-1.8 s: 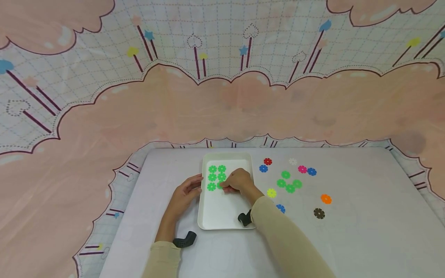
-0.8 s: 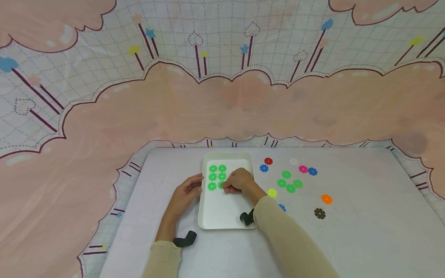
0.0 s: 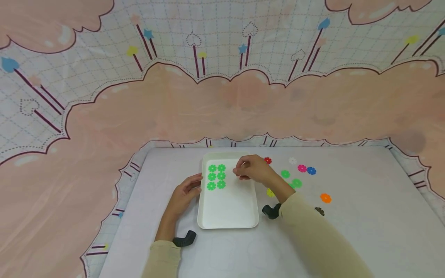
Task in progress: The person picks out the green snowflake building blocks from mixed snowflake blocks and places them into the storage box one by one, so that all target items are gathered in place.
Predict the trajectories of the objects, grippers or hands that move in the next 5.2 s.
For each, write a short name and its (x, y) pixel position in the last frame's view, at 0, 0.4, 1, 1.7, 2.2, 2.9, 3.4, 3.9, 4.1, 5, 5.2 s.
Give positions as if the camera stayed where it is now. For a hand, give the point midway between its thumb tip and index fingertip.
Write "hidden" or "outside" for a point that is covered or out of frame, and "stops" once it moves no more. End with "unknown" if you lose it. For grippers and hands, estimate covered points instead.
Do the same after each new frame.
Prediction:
green snowflake block: (296, 183) (296, 183) (296, 183) (297, 183) (297, 182) (291, 180) (276, 180) (260, 178) (251, 177) (221, 186) (218, 189)
right hand: (231, 172) (257, 169) (282, 175) (290, 182) (292, 181) (284, 179) (270, 179) (254, 178) (244, 177) (216, 185) (214, 188)

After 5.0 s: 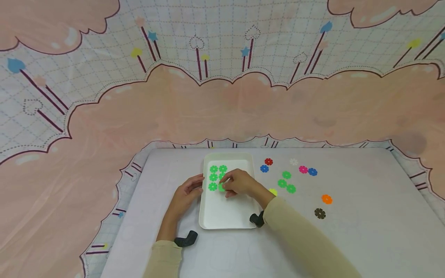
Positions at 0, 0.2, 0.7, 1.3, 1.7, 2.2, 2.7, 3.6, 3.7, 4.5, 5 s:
green snowflake block: (222, 187) (219, 189) (214, 196) stops
right hand: (217, 185) (215, 188) (212, 193) (212, 194) (212, 194) (212, 194) (213, 193) (237, 179) (241, 178) (274, 178) (284, 186)

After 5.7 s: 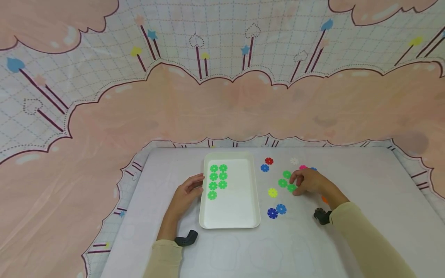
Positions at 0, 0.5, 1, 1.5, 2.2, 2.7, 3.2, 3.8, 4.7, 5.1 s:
green snowflake block: (292, 188) (293, 186) (291, 182) (288, 181) (268, 177) (252, 179) (238, 183) (227, 188) (222, 194) (222, 194)
right hand: (286, 188) (288, 188) (287, 184) (283, 179) (262, 176) (246, 177) (234, 181) (224, 186) (220, 192) (221, 192)

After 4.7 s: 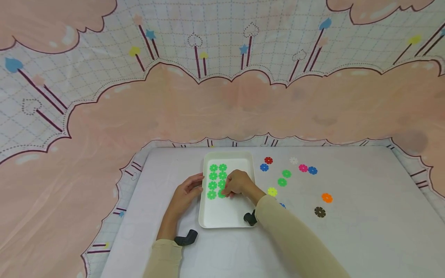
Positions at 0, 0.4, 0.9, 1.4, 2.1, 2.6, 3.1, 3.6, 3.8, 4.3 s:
right hand: (220, 191) (220, 192) (221, 193) (222, 190) (235, 179) (251, 171) (270, 167) (280, 169) (281, 171) (281, 173)

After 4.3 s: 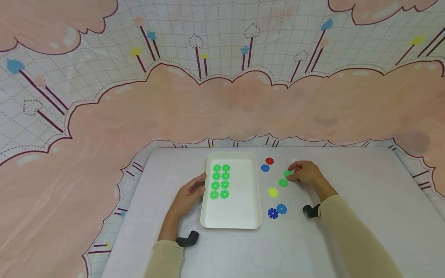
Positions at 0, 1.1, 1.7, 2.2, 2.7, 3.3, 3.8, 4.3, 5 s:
green snowflake block: (289, 174) (289, 174) (288, 174) (288, 174) (280, 173) (258, 177) (235, 181) (221, 190) (214, 202)
right hand: (282, 173) (283, 173) (284, 173) (284, 172) (274, 172) (253, 175) (231, 180) (217, 190) (212, 199)

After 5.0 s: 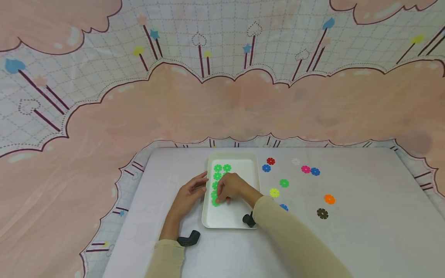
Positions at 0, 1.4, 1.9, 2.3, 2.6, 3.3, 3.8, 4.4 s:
right hand: (213, 199) (212, 200) (213, 199) (214, 196) (218, 190) (240, 176) (264, 172) (277, 180)

